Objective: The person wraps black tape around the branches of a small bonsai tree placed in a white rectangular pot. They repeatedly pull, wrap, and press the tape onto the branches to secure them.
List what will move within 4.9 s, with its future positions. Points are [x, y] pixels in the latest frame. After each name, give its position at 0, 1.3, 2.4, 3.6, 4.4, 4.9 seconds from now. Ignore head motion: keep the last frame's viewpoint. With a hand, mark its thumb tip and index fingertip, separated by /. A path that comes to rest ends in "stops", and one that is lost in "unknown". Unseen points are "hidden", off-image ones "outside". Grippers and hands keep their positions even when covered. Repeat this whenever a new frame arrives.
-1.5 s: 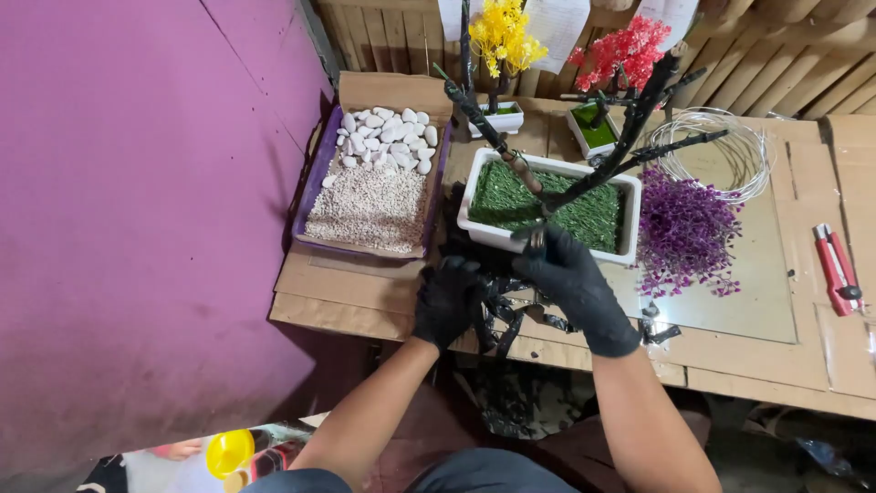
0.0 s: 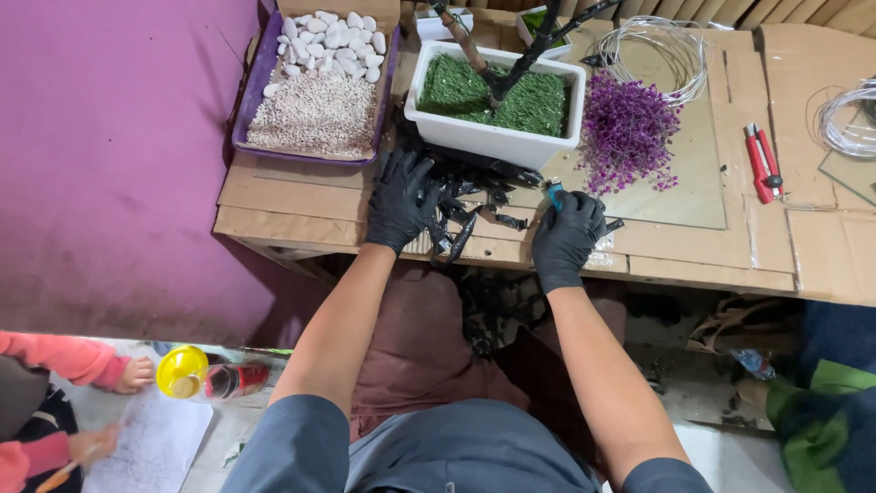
blue lighter: [554, 197] hidden hidden hidden [562, 139] [562, 139]
left hand: [436, 187]/[431, 163] [441, 179]/[429, 151] [430, 170]/[420, 150] [435, 174]/[426, 156] [432, 176]/[424, 152] [408, 74]/[402, 99]
right hand: [552, 212]/[558, 198] [521, 209]/[562, 166] [503, 197]/[535, 157] [522, 195]/[541, 167] [526, 198]/[548, 167] [563, 125]/[562, 147]

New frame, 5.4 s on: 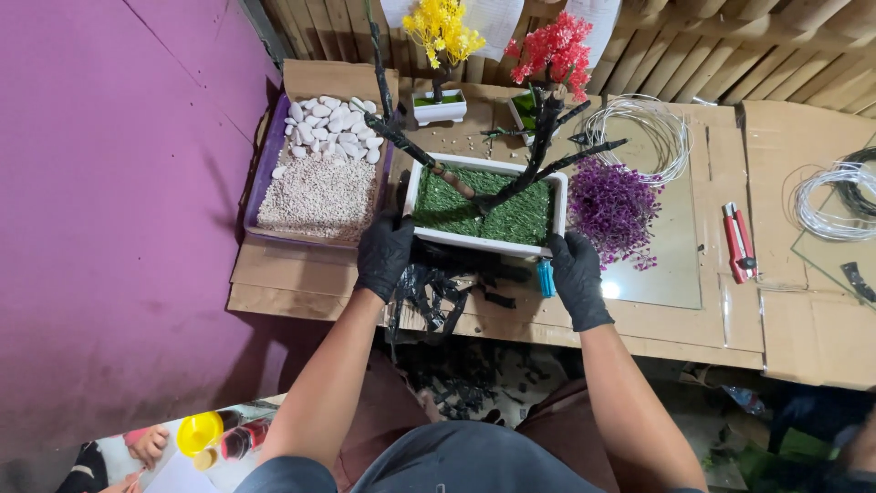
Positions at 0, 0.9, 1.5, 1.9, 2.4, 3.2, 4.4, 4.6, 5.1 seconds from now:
white rectangular pot with bonsai tree: [483, 207] [486, 229] stops
black tape strip: [498, 299] [498, 299] [498, 299] [498, 299] [498, 299] [497, 302] [531, 287] [542, 292] [566, 280]
left hand: [413, 215]/[407, 218] [412, 233]/[408, 228] [418, 230]/[408, 229] [417, 232]/[409, 231] [415, 233]/[408, 230] [438, 315]/[433, 301] [505, 323]/[490, 276] [539, 296]/[532, 278] [487, 296]/[493, 290]
right hand: [555, 233]/[555, 243] [560, 251]/[564, 253] [565, 253]/[571, 253] [564, 253]/[572, 253] [559, 249]/[571, 253] [501, 315]/[506, 289] [543, 280]/[549, 278] [544, 289]/[555, 277] [647, 276]/[651, 271]

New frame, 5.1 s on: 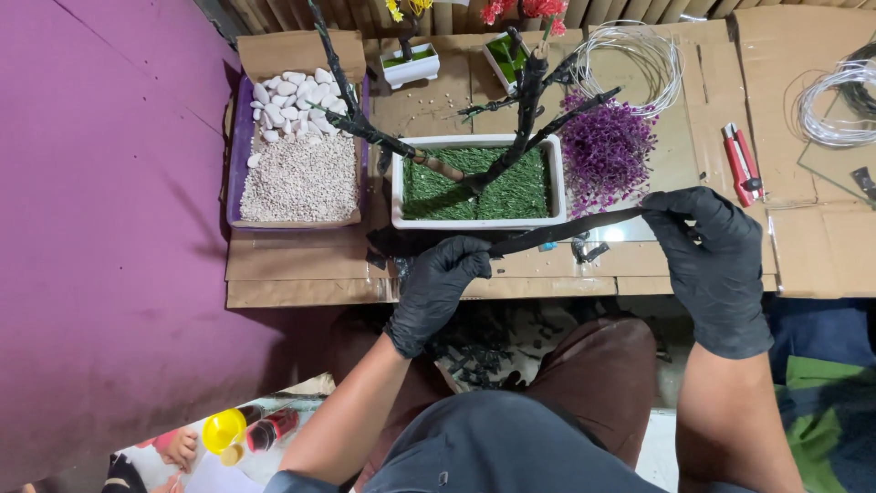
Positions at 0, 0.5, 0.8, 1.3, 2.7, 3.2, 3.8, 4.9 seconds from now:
black tape strip: [564, 230] [555, 232] [504, 239] [489, 237] [429, 160] [440, 144] [441, 135] [454, 168]
left hand: [484, 257]/[489, 250] [474, 243]/[476, 244] [479, 234]/[481, 232] [457, 241]/[458, 216] [397, 175]/[394, 171] [400, 162]/[393, 157] [402, 157]/[393, 149] [416, 145]/[415, 141]
right hand: [647, 211]/[651, 205] [605, 259]/[620, 202] [503, 252]/[515, 203] [511, 246]/[515, 236] [449, 150]/[449, 149] [448, 138]/[450, 136] [408, 147]/[458, 106] [424, 116]/[419, 116]

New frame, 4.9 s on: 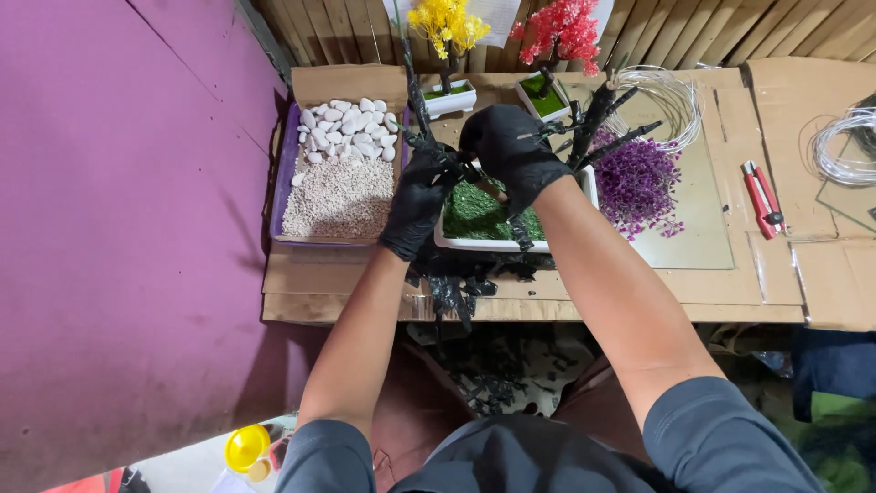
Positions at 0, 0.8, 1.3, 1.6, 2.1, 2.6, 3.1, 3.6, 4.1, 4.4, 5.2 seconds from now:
black tape strip: [493, 192] [504, 221] [490, 213] [477, 218] [454, 212] [446, 230] [458, 239] [476, 235] [475, 242] [488, 241] [472, 201]
left hand: [465, 168]/[464, 164] [458, 174]/[454, 165] [459, 180]/[447, 171] [460, 181]/[451, 172] [467, 180]/[461, 171] [469, 181]/[459, 168] [468, 182]/[471, 174] [468, 183]/[473, 173] [480, 181]/[481, 169] [479, 182]/[481, 173] [478, 183]/[476, 175]
right hand: [467, 143]/[462, 143] [453, 224]/[469, 193] [439, 188]/[442, 187] [426, 218]/[425, 202] [433, 248]/[423, 229] [429, 266]/[408, 263] [446, 281]/[423, 287] [482, 280]/[461, 287] [473, 288]/[452, 293] [524, 288]/[549, 250] [456, 202]/[457, 200]

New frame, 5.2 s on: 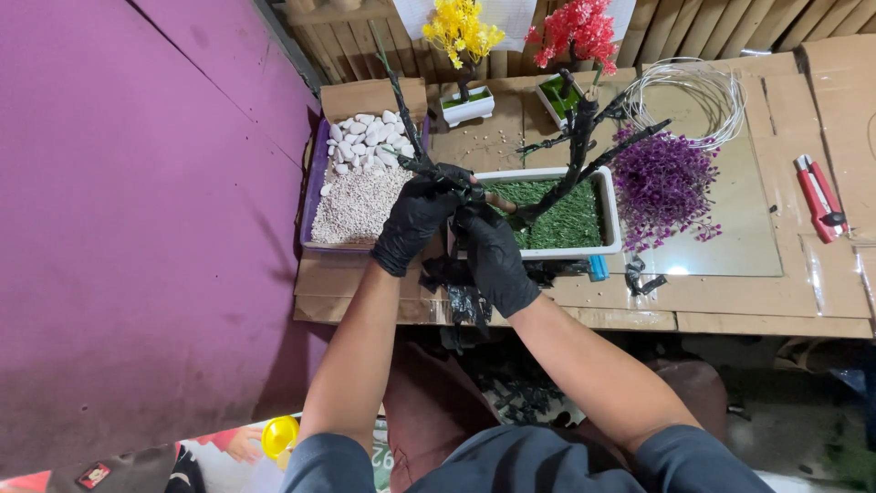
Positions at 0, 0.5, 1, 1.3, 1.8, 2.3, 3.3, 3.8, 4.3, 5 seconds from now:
black tape strip: [469, 205] [466, 209] [465, 222] [468, 227] [476, 242] [479, 257] [508, 204] [503, 175] [483, 164] [465, 157]
right hand: [452, 207]/[453, 206] [446, 215]/[443, 223] [451, 233]/[442, 240] [459, 249]/[445, 250] [482, 269]/[468, 266] [487, 305]/[496, 297] [574, 223]/[564, 214] [572, 170]/[560, 149] [511, 131]/[498, 116] [462, 111]/[451, 127]

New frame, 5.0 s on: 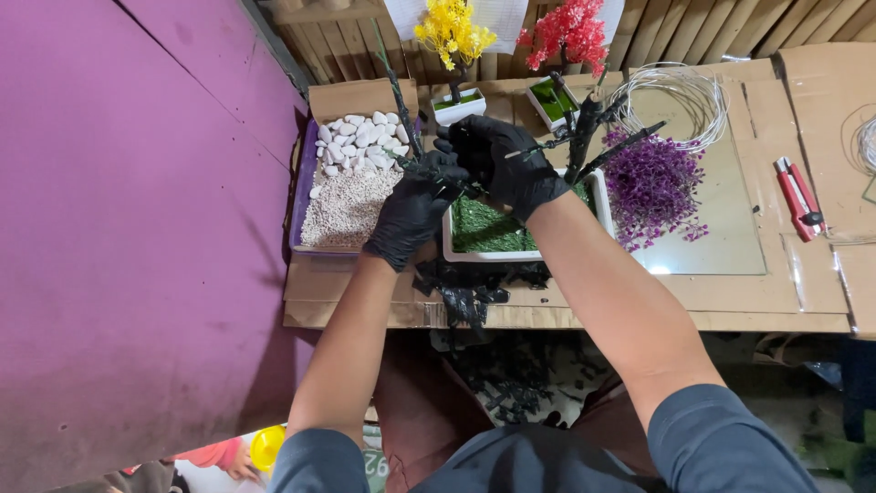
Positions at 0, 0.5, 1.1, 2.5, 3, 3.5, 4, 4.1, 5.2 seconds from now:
black tape strip: [460, 159] [460, 162] [448, 232] [499, 219] [492, 183] [490, 173] [488, 175] [487, 176] [451, 208]
left hand: [463, 186]/[465, 172] [451, 195]/[447, 189] [436, 259]/[433, 264] [461, 206]/[460, 190] [460, 198]/[457, 179] [477, 181]/[488, 181] [464, 174]/[477, 176] [476, 174]/[477, 163] [466, 205]/[459, 197]
right hand: [458, 113]/[446, 129] [495, 97]/[472, 115] [464, 253]/[462, 234] [530, 231]/[516, 235] [530, 176]/[515, 172] [510, 156]/[511, 172] [509, 162]/[496, 158] [511, 162]/[494, 153] [498, 234]/[520, 197]

